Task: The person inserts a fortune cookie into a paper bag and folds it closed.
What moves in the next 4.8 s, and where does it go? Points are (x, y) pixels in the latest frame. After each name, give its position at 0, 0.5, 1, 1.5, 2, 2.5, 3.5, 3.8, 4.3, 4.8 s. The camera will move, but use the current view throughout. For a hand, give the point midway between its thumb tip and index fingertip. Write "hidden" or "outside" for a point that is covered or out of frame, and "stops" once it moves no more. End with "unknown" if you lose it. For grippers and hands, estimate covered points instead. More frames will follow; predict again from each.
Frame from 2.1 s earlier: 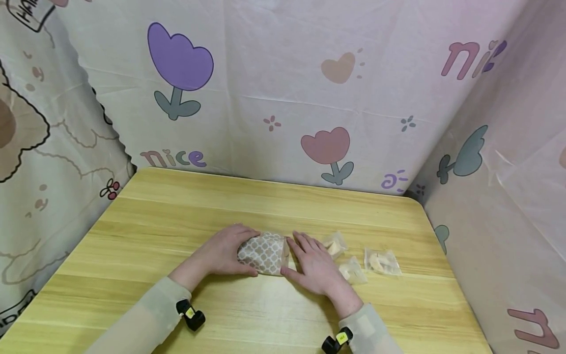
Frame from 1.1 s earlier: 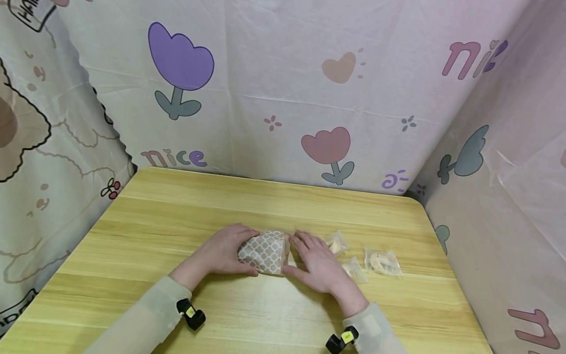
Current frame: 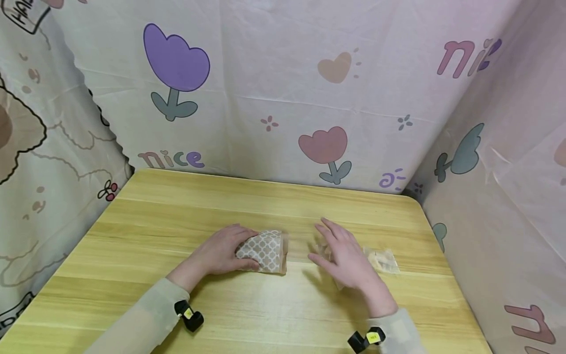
wrapped fortune cookie: (340, 280) (340, 280) (340, 280) (345, 271) (342, 270) (345, 269) (334, 255) (326, 250) (312, 247) (299, 247)
right hand: (307, 241) (323, 240) (337, 248) (342, 266) (339, 274) (340, 275) (329, 260) (322, 254) (306, 251) (292, 251)

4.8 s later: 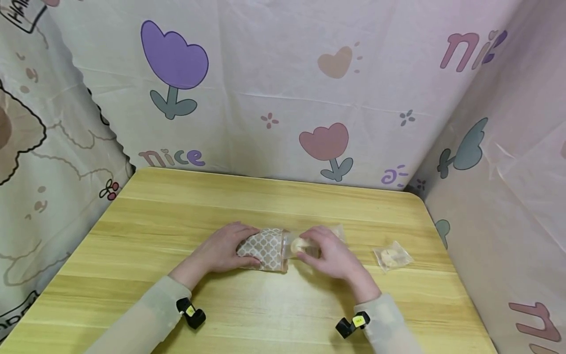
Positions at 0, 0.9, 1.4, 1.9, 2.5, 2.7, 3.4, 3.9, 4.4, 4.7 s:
wrapped fortune cookie: (299, 246) (290, 245) (291, 246) (286, 245) (286, 244) (285, 246) hidden hidden hidden hidden
right hand: (294, 249) (280, 247) (292, 252) (283, 247) (286, 244) (284, 245) (277, 245) (302, 238) (326, 235) (327, 237)

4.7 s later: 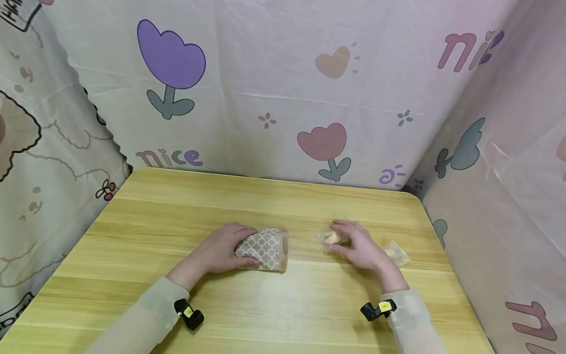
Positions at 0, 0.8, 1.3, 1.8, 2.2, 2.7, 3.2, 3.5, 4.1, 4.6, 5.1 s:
wrapped fortune cookie: (333, 238) (329, 237) (324, 238) (313, 242) (302, 244) (289, 246) (286, 246) (285, 246) (283, 246) hidden hidden
right hand: (325, 237) (326, 241) (321, 242) (310, 245) (299, 247) (285, 250) (275, 248) (286, 240) (284, 244) (278, 243) (280, 249)

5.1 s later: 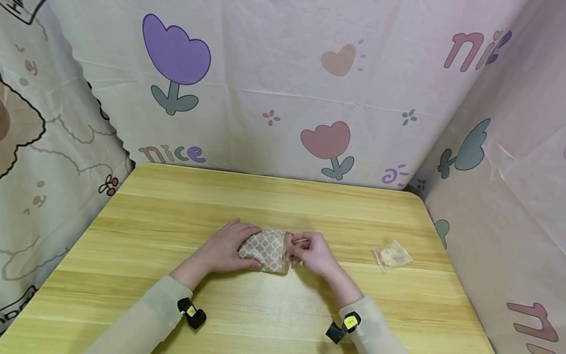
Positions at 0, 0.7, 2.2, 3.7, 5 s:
wrapped fortune cookie: (392, 255) (392, 255) (392, 255) (388, 253) (357, 239)
right hand: (282, 247) (275, 248) (282, 247) (382, 254) (351, 242)

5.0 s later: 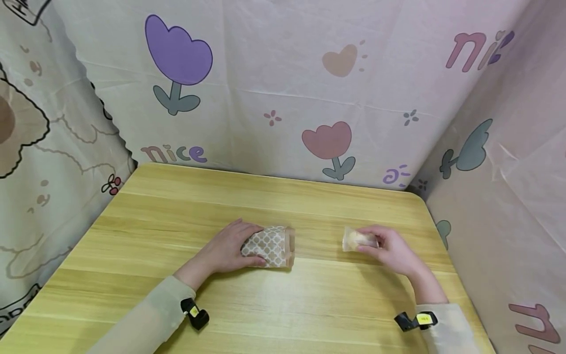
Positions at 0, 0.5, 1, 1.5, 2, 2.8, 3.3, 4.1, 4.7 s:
wrapped fortune cookie: (358, 239) (329, 238) (304, 241) (296, 240) (292, 242) (295, 243) (293, 242) (293, 248) (290, 252)
right hand: (352, 242) (322, 242) (296, 244) (285, 245) (279, 246) (284, 246) (280, 243) (289, 246) (280, 247)

